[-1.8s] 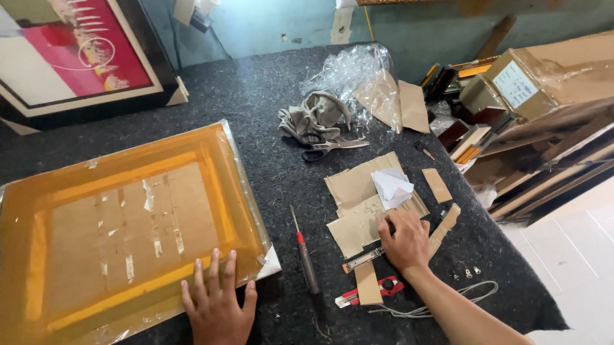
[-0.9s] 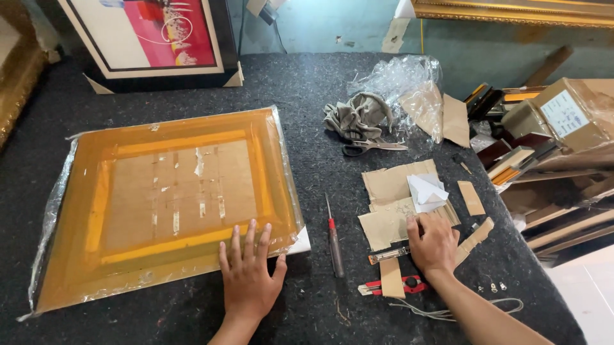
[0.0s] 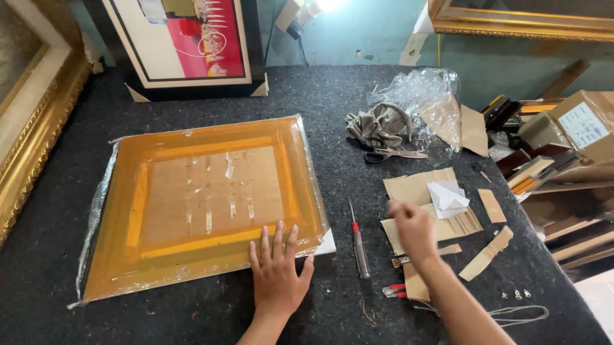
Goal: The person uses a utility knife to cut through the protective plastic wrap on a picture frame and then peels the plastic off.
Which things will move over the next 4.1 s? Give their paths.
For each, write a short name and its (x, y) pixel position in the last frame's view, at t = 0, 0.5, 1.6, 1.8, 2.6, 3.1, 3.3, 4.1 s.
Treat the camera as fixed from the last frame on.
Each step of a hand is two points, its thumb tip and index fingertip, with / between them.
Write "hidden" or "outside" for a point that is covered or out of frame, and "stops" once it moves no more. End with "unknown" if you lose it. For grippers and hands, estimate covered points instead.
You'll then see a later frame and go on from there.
red-handled screwdriver: (357, 239) (357, 239) (357, 239) (357, 239) (357, 239) (357, 239) (359, 233) (357, 267)
right hand: (389, 206)/(383, 215) (327, 234)/(334, 242) (438, 223)/(438, 219) (442, 221)/(439, 218) (441, 225)/(446, 221) (364, 225)/(371, 214) (355, 246)/(358, 217) (360, 279)/(347, 256)

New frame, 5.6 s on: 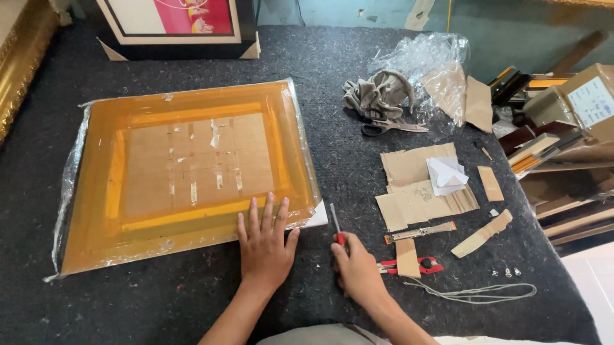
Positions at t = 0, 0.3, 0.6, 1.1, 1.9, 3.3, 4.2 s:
red-handled screwdriver: (341, 243) (350, 220) (349, 219) (349, 219) (349, 219) (344, 245) (337, 251)
right hand: (335, 245)/(333, 241) (343, 226)/(347, 212) (332, 183)/(332, 184) (339, 157)/(343, 169) (433, 185)/(433, 185) (343, 248)/(335, 234) (334, 256)/(326, 235)

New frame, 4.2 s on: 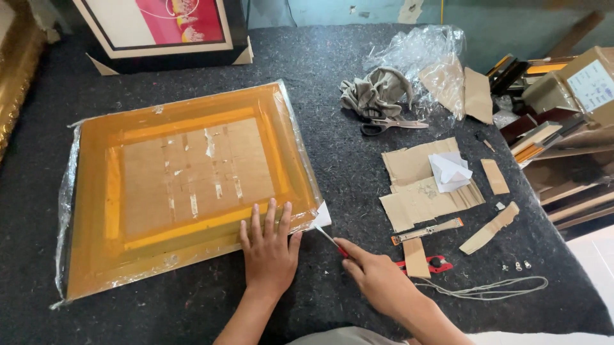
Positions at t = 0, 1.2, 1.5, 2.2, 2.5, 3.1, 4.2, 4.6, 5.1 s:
red-handled screwdriver: (346, 255) (343, 253) (344, 251) (340, 239) (359, 201) (357, 196) stops
right hand: (344, 261)/(334, 239) (341, 258)/(331, 238) (341, 263)/(332, 236) (337, 240)/(329, 225) (358, 218)/(362, 192) (315, 219)/(316, 216) (316, 219)/(316, 219) (319, 219)/(324, 220) (316, 223)/(322, 220)

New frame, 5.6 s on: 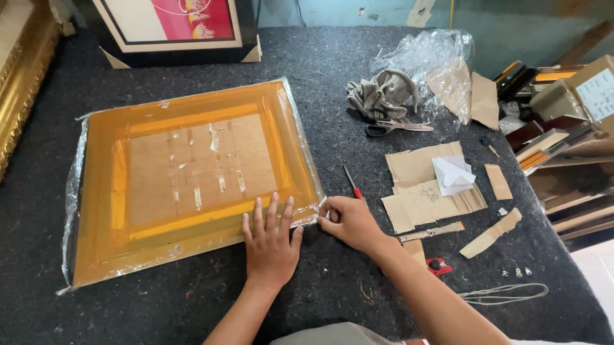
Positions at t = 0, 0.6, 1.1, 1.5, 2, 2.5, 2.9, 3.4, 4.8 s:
right hand: (322, 219)/(325, 220) (336, 200)/(337, 207) (334, 214)/(331, 212) (423, 180)/(425, 178) (448, 179)/(447, 173) (325, 221)/(323, 213) (315, 226)/(315, 223) (315, 224)/(319, 218) (313, 218)/(323, 219)

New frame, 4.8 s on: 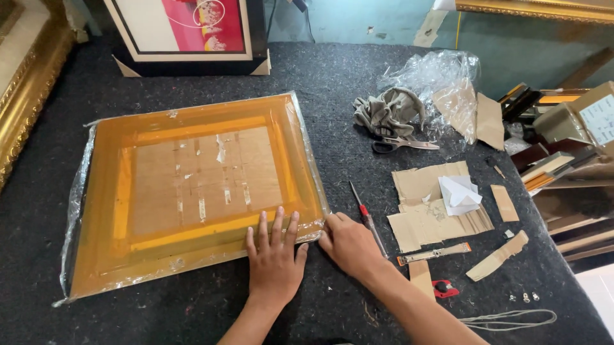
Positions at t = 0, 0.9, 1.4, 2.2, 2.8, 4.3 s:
white paper corner protector: (331, 228) (331, 228) (331, 228) (337, 246) (461, 193) (466, 195)
right hand: (321, 233)/(331, 234) (436, 212)/(436, 206) (424, 200)/(427, 204) (349, 257)/(356, 262) (470, 195)/(471, 188) (347, 242)/(343, 222)

